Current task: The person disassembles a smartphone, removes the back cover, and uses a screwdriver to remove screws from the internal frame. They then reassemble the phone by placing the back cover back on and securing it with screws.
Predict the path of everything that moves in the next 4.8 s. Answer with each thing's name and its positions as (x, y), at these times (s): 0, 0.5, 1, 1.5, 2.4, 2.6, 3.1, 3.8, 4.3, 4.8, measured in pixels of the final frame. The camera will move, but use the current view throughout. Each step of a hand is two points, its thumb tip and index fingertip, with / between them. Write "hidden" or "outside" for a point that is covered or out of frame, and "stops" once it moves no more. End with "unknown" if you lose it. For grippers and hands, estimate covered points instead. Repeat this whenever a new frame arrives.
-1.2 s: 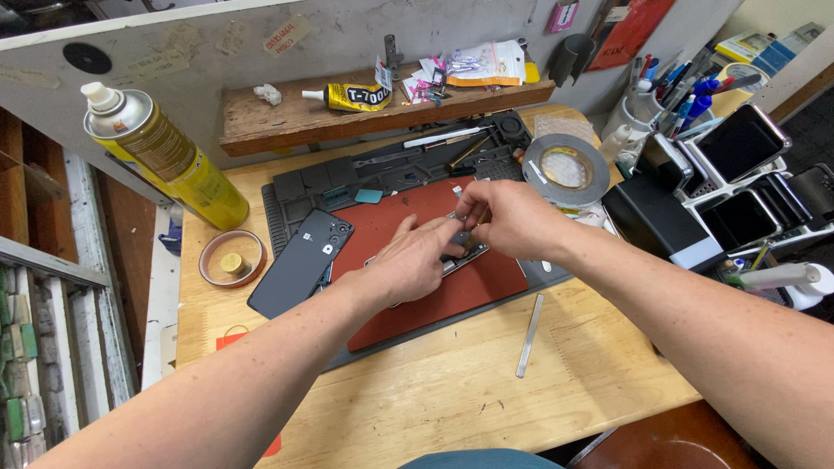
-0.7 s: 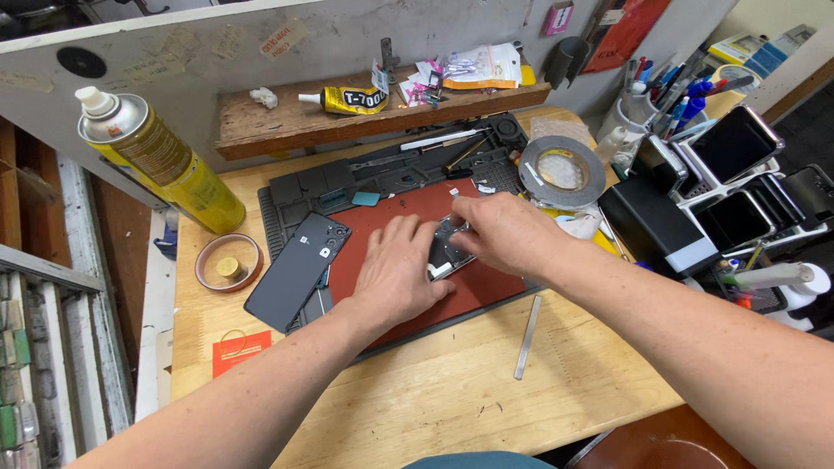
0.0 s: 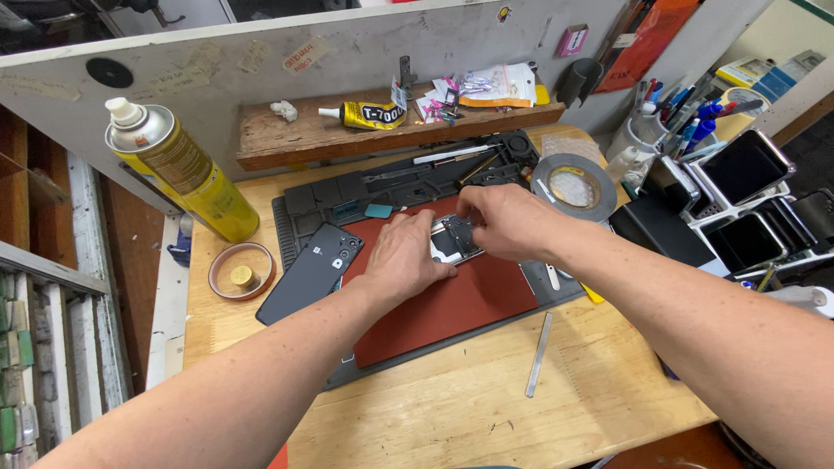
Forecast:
small brass-colored screwdriver: hidden hidden hidden hidden hidden hidden (444, 183) (414, 184) hidden hidden
left hand: (452, 277)/(431, 221) (453, 277)/(429, 224) (405, 220)/(406, 205) (407, 218)/(410, 214) (397, 219)/(404, 214) (398, 217)/(400, 215) (381, 197)/(382, 193) (370, 204)/(371, 197) (358, 258)/(386, 223) (361, 256)/(386, 222)
right hand: (477, 230)/(471, 219) (471, 230)/(469, 219) (465, 227)/(465, 217) (473, 238)/(474, 221) (484, 232)/(482, 220) (486, 228)/(486, 219) (443, 173)/(442, 164) (411, 178)/(409, 170) (397, 215)/(385, 203) (394, 226)/(378, 221)

